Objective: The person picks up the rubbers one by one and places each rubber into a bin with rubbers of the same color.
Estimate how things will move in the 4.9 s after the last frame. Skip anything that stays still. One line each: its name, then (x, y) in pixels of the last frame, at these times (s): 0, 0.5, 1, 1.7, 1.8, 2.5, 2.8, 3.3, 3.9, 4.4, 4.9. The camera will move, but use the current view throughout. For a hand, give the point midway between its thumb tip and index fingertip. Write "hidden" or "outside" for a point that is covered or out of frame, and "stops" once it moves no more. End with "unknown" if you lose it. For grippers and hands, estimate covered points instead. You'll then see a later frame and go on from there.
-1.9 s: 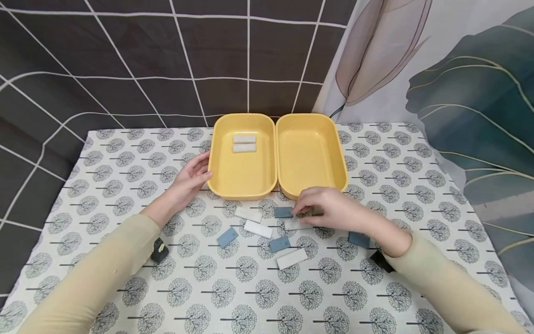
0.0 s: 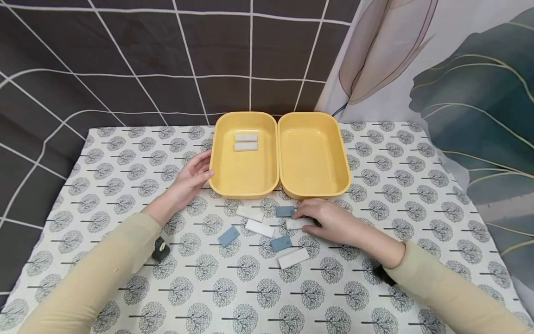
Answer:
white rectangular eraser: (300, 223) (300, 225) (301, 226) (297, 226) (294, 225) (281, 204) (278, 188) (272, 171) (260, 152) (252, 145) (250, 143)
right hand: (300, 225) (300, 228) (301, 229) (296, 229) (294, 228) (281, 207) (279, 190) (274, 172) (263, 151) (255, 142) (252, 140)

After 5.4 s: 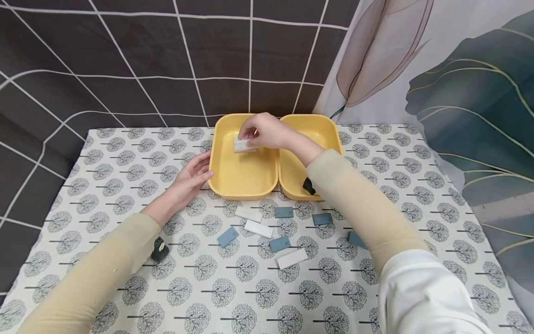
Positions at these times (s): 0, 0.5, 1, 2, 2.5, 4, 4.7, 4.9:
white rectangular eraser: (246, 145) (246, 146) (250, 151) (247, 158) stops
right hand: (248, 140) (247, 142) (252, 148) (248, 155) stops

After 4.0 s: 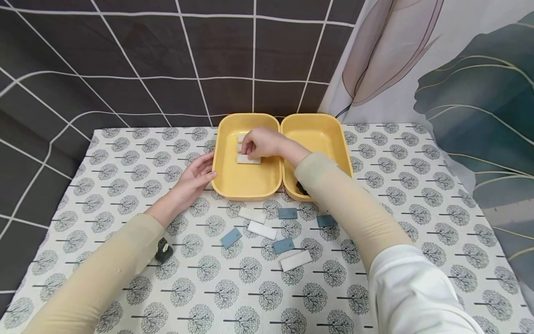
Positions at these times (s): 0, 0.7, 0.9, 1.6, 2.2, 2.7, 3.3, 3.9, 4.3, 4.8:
right hand: (249, 156) (249, 155) (250, 155) (249, 149) (257, 148) (273, 169) (282, 207) (289, 235) (292, 247) (295, 257)

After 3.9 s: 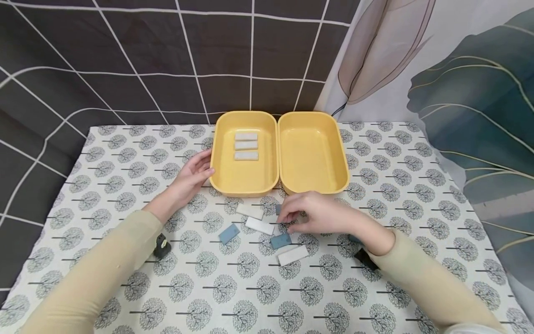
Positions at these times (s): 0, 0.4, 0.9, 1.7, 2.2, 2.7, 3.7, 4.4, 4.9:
white rectangular eraser: (293, 255) (293, 255) (293, 255) (293, 255) (293, 255) (293, 258) (287, 249) (266, 219) (256, 196)
right hand: (286, 230) (289, 242) (292, 252) (295, 258) (295, 260) (296, 261) (288, 255) (268, 222) (257, 197)

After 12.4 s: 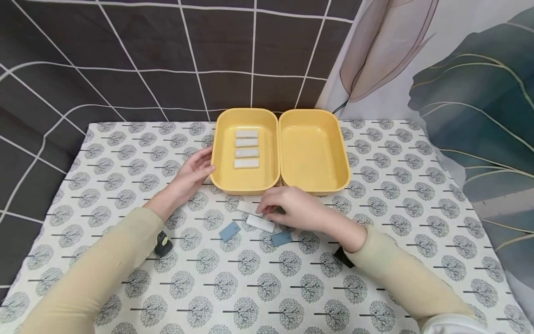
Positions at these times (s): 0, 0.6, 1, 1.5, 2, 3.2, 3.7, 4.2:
white rectangular eraser: (260, 224) (260, 224) (260, 223) (260, 224) (260, 224) (257, 228) (252, 219) (248, 201)
right hand: (265, 217) (270, 223) (269, 225) (266, 227) (265, 228) (262, 228) (257, 218) (252, 201)

